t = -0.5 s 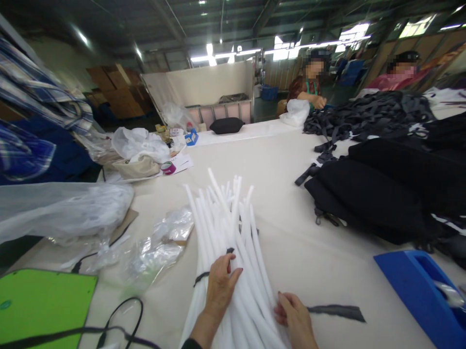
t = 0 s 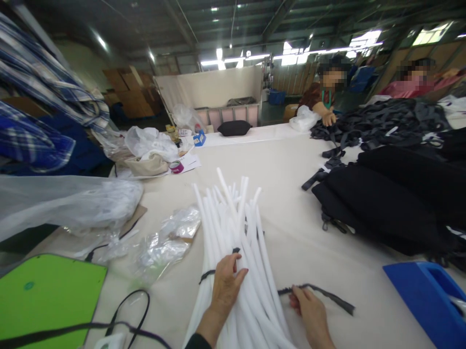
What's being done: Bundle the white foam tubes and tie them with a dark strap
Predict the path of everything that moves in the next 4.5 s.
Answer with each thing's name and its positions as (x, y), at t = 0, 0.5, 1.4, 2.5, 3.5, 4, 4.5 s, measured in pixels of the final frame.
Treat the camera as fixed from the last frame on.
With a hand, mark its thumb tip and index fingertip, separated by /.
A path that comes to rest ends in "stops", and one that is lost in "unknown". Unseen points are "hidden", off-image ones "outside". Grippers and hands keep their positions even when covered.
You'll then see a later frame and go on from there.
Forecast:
bundle of white foam tubes: (234, 267) (225, 258) (248, 266) (249, 252) (246, 247) (244, 248) (243, 248)
dark fabric strap: (306, 287) (243, 247) (250, 223) (240, 262) (250, 263) (248, 267) (248, 261)
left hand: (243, 268)/(241, 257) (234, 262)/(235, 253) (245, 230)/(251, 221) (259, 253)/(259, 251) (253, 267)/(258, 266) (245, 256)/(245, 261) (239, 258)/(239, 267)
right hand: (289, 283)/(290, 293) (235, 259)/(241, 274) (250, 228)/(252, 236) (249, 268)/(237, 262) (258, 258)/(255, 257) (253, 258)/(251, 262) (256, 253)/(257, 264)

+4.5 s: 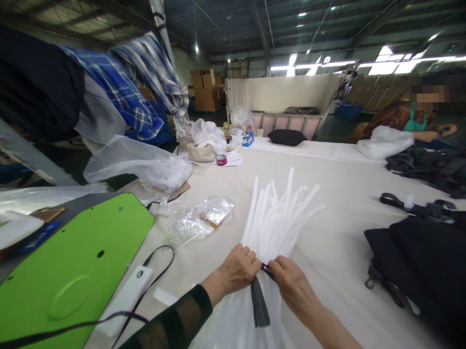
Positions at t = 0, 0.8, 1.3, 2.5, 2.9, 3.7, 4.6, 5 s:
bundle of white foam tubes: (262, 254) (261, 256) (262, 254) (265, 237) (267, 243) (260, 265) (258, 264) (261, 268)
dark fabric strap: (264, 269) (261, 264) (261, 264) (247, 259) (245, 266) (267, 260) (262, 270) (266, 275)
left hand: (256, 261)/(253, 269) (256, 266)/(253, 272) (254, 264)/(254, 273) (240, 260)/(241, 262) unknown
right hand: (274, 266)/(271, 277) (267, 230)/(270, 231) (287, 218)/(295, 212) (262, 264)/(261, 269) (266, 253)/(271, 269) (266, 266)/(267, 278) (265, 274)/(269, 282) (269, 272)/(267, 273)

